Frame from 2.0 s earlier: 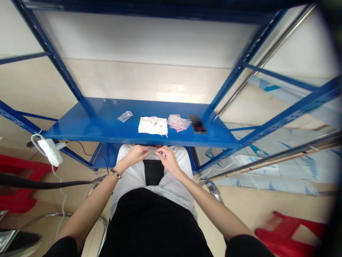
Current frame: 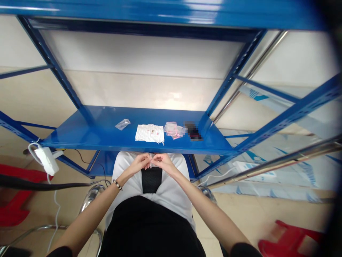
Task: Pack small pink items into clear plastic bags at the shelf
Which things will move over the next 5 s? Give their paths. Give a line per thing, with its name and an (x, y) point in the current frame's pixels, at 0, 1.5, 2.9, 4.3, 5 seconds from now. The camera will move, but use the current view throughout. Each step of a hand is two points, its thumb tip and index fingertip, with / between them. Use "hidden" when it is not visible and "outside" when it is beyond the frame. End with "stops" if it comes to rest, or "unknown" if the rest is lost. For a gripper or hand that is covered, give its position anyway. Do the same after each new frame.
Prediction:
small clear plastic bag: (151, 162) (153, 160) (145, 130) (151, 124) (150, 125)
left hand: (152, 158)/(150, 163) (146, 155)/(149, 155) (141, 128)/(140, 128) (150, 121)/(154, 109) (149, 124)/(152, 115)
right hand: (151, 162)/(152, 163) (158, 158)/(156, 155) (154, 122)/(151, 122) (155, 123)/(151, 123) (156, 124)/(153, 120)

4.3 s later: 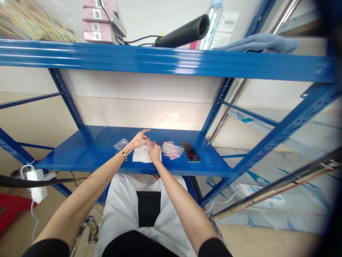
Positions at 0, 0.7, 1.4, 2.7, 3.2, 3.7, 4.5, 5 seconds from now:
small clear plastic bag: (148, 144) (147, 146) (148, 146) (146, 144) (145, 143) (143, 141) (128, 136) (119, 142)

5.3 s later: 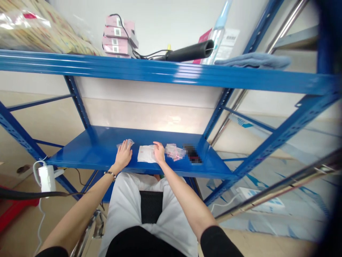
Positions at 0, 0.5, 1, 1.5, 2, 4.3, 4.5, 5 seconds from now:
left hand: (132, 151)/(133, 144) (141, 157)/(143, 152) (146, 157)/(148, 148) (143, 155)/(144, 146) (143, 186)/(150, 174) (146, 179)/(148, 183) (150, 183)/(150, 188) (153, 186)/(152, 190)
right hand: (157, 146)/(154, 142) (158, 146)/(154, 143) (159, 146)/(155, 143) (159, 146)/(155, 142) (167, 147)/(166, 144) (177, 150)/(184, 141) (164, 173)/(164, 162) (153, 185)/(153, 186)

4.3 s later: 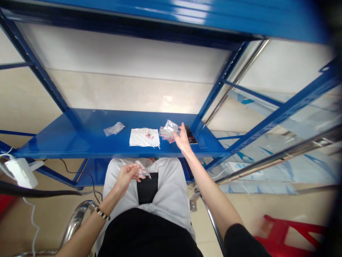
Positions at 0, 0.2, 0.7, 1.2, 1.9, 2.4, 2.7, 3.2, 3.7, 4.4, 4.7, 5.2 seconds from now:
small clear plastic bag: (142, 170) (144, 173) (147, 174) (146, 176) (147, 176) (148, 171) (149, 173) (147, 166) (137, 143) (140, 134) (140, 134) (143, 131)
left hand: (140, 165)/(143, 168) (145, 168)/(145, 173) (148, 170)/(147, 175) (148, 173)/(147, 175) (146, 177)/(147, 179) (143, 177)/(145, 177) (145, 175)/(146, 178) (141, 167)/(144, 170) (130, 148)/(133, 149) (134, 132)/(135, 136) (135, 128)/(136, 133) (142, 125)/(142, 132)
right hand: (173, 132)/(180, 121) (160, 156)/(160, 145) (148, 170)/(148, 170) (146, 174)/(146, 174) (150, 175)/(149, 177) (153, 177)/(150, 171) (154, 175)/(151, 170) (155, 167)/(157, 154) (160, 137)/(162, 129) (152, 126)/(149, 123) stops

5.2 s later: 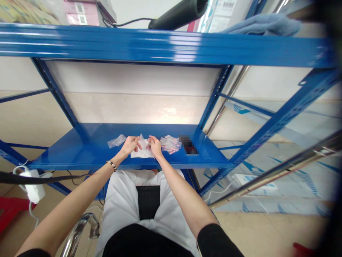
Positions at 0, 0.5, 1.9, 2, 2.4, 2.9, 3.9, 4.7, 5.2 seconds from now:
small clear plastic bag: (143, 142) (145, 143) (139, 137) (136, 136) (117, 140) stops
small clear plastic bag: hidden hidden hidden hidden hidden hidden (151, 153) (148, 183) (141, 182)
left hand: (142, 137)/(142, 144) (145, 137)/(145, 135) (138, 138)/(142, 127) (135, 136)/(138, 126) (109, 141)/(111, 139) (122, 151)/(123, 144) (142, 172)/(149, 170) (149, 185)/(146, 190) (143, 181)/(142, 185)
right hand: (152, 138)/(148, 136) (152, 138)/(149, 136) (152, 138)/(148, 137) (152, 138)/(148, 137) (152, 138)/(148, 137) (157, 136)/(152, 133) (158, 161)/(157, 160) (151, 184)/(149, 178) (145, 189)/(142, 182)

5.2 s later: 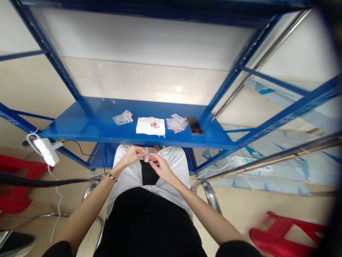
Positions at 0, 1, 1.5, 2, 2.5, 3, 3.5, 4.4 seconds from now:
small clear plastic bag: (147, 155) (152, 163) (152, 161) (152, 160) (154, 155) (154, 154) (154, 153) (157, 153)
left hand: (149, 154)/(148, 158) (155, 163)/(154, 166) (154, 160)/(153, 163) (154, 161)/(152, 163) (153, 160)/(153, 162) (148, 157)/(148, 160) (149, 157)/(149, 159) (149, 151)/(152, 153)
right hand: (150, 161)/(148, 155) (153, 158)/(154, 162) (153, 161)/(154, 162) (153, 158)/(154, 161) (155, 159)/(156, 160) (157, 160)/(158, 160) (158, 158)/(157, 154) (162, 151)/(162, 148)

